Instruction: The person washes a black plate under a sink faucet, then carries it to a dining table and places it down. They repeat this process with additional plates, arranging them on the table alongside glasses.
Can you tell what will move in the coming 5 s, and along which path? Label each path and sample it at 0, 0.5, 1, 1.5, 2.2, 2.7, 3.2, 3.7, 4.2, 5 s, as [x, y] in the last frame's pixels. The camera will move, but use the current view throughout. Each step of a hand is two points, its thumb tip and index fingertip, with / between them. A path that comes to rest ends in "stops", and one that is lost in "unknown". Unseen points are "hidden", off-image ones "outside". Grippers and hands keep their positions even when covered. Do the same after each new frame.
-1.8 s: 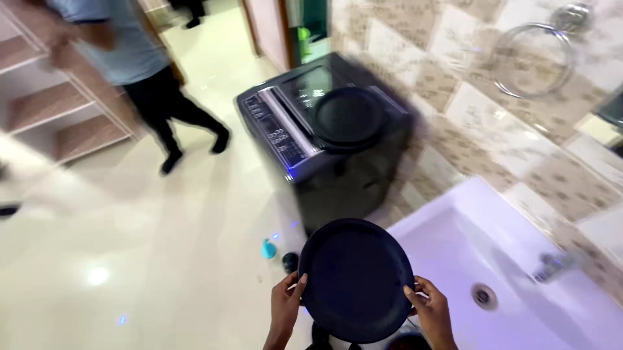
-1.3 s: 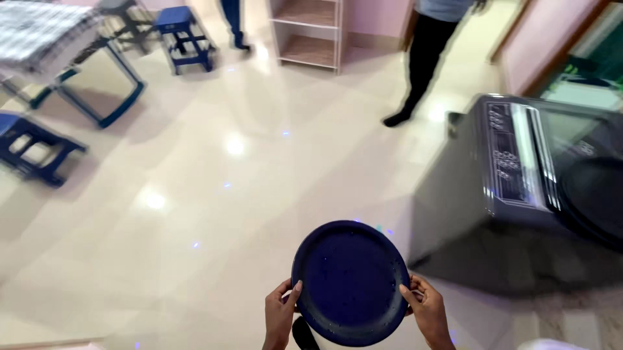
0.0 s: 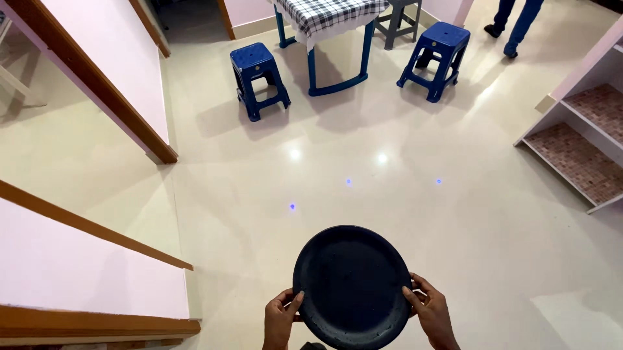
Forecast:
black round plate: [351, 287] [331, 197] [320, 134] [345, 81] [325, 28] [316, 14] outside outside outside outside
left hand: [301, 291]/[300, 291] [292, 204]/[289, 206] [287, 137]/[286, 141] [319, 94]/[316, 101] [305, 38]/[303, 43] [296, 18]/[296, 24] [287, 1]/[287, 7] outside/[281, 4] outside outside
right hand: [405, 287]/[407, 276] [374, 195]/[378, 192] [359, 143]/[365, 142] [375, 82]/[378, 85] [351, 32]/[353, 35] [340, 21]/[343, 23] outside/[331, 2] outside/[326, 0] outside outside

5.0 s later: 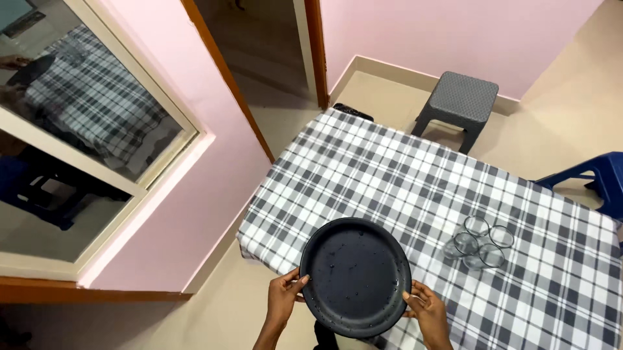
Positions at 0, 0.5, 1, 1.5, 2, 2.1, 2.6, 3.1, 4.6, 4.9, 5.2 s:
black round plate: [354, 278] [326, 248] [321, 239] [309, 229] [304, 227] [304, 228] [302, 235] [282, 237] hidden hidden hidden
left hand: [308, 277]/[305, 266] [284, 248]/[284, 242] [284, 238]/[283, 233] [278, 227]/[277, 222] [276, 222]/[274, 217] [277, 222]/[275, 217] [280, 221]/[279, 208] [293, 277]/[306, 265] outside outside outside
right hand: [405, 294]/[409, 285] [371, 269]/[375, 261] [360, 258]/[366, 253] [343, 254]/[351, 249] [336, 253]/[345, 249] [336, 254]/[345, 251] [332, 272]/[340, 269] [312, 314]/[328, 316] outside outside outside

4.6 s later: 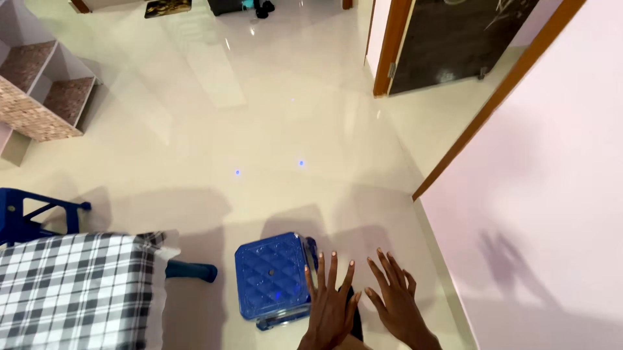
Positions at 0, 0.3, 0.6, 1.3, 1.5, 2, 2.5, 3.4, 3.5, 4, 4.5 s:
left hand: [359, 299]/[350, 266] [390, 217]/[377, 193] [392, 166]/[376, 147] [362, 93]/[349, 81] [355, 66]/[344, 52] [341, 16]/[333, 3] outside outside outside outside outside
right hand: [368, 293]/[369, 263] [393, 221]/[392, 196] [397, 173]/[397, 153] [367, 89]/[364, 74] [356, 79]/[353, 66] [345, 17]/[345, 5] outside outside outside outside outside

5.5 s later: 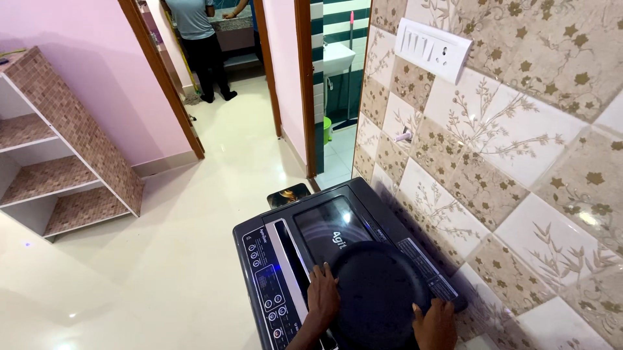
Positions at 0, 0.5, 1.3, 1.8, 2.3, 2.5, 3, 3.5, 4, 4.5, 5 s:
black round plate: [378, 295] [380, 295] outside outside outside outside outside outside outside outside hidden
left hand: [336, 281]/[324, 265] [334, 280]/[322, 262] outside outside outside outside outside outside outside outside unknown
right hand: [413, 307]/[435, 305] [419, 309]/[439, 309] outside/[366, 344] outside outside outside outside outside outside outside outside

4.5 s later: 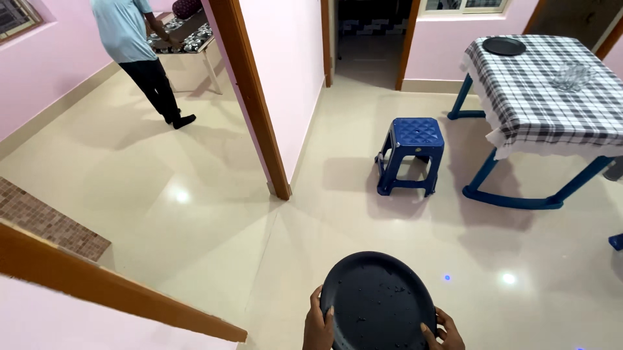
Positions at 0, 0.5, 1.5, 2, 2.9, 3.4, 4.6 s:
black round plate: [378, 307] [372, 221] [366, 130] [360, 103] [384, 74] [404, 67] [428, 89]
left hand: [329, 305]/[320, 285] [333, 227]/[323, 215] [337, 129]/[332, 120] [331, 105]/[327, 97] [363, 65]/[366, 60] [387, 56]/[393, 50] [435, 71]/[449, 71]
right hand: [420, 319]/[436, 306] [407, 223]/[415, 212] [393, 133]/[403, 128] [385, 106]/[393, 100] [403, 88]/[413, 89] [420, 79]/[430, 82] [416, 106]/[423, 115]

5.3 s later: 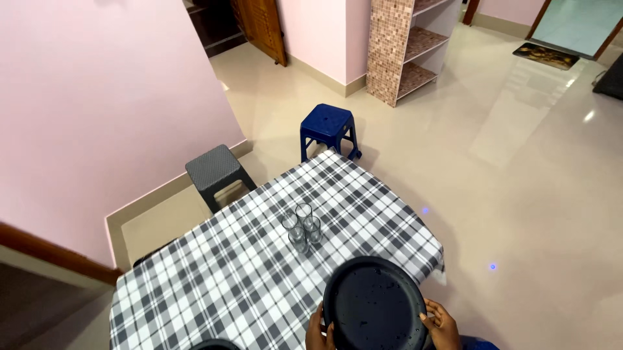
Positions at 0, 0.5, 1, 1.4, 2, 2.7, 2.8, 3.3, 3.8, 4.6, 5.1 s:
black round plate: [375, 309] [363, 282] [360, 269] [356, 272] [354, 265] [353, 267] [353, 266] [363, 268] stops
left hand: [331, 319]/[320, 300] [333, 294]/[321, 277] [335, 291]/[321, 277] [331, 294]/[316, 279] [326, 294]/[315, 270] [323, 293]/[312, 272] [323, 293]/[313, 271] [351, 294]/[344, 274] [379, 319]/[378, 293] outside outside
right hand: [416, 307]/[420, 292] [402, 293]/[408, 280] [397, 283]/[401, 271] [389, 280]/[395, 268] [389, 280]/[395, 268] [387, 282]/[393, 268] [387, 281]/[393, 267] [371, 280]/[376, 264] [398, 319]/[407, 296] outside outside

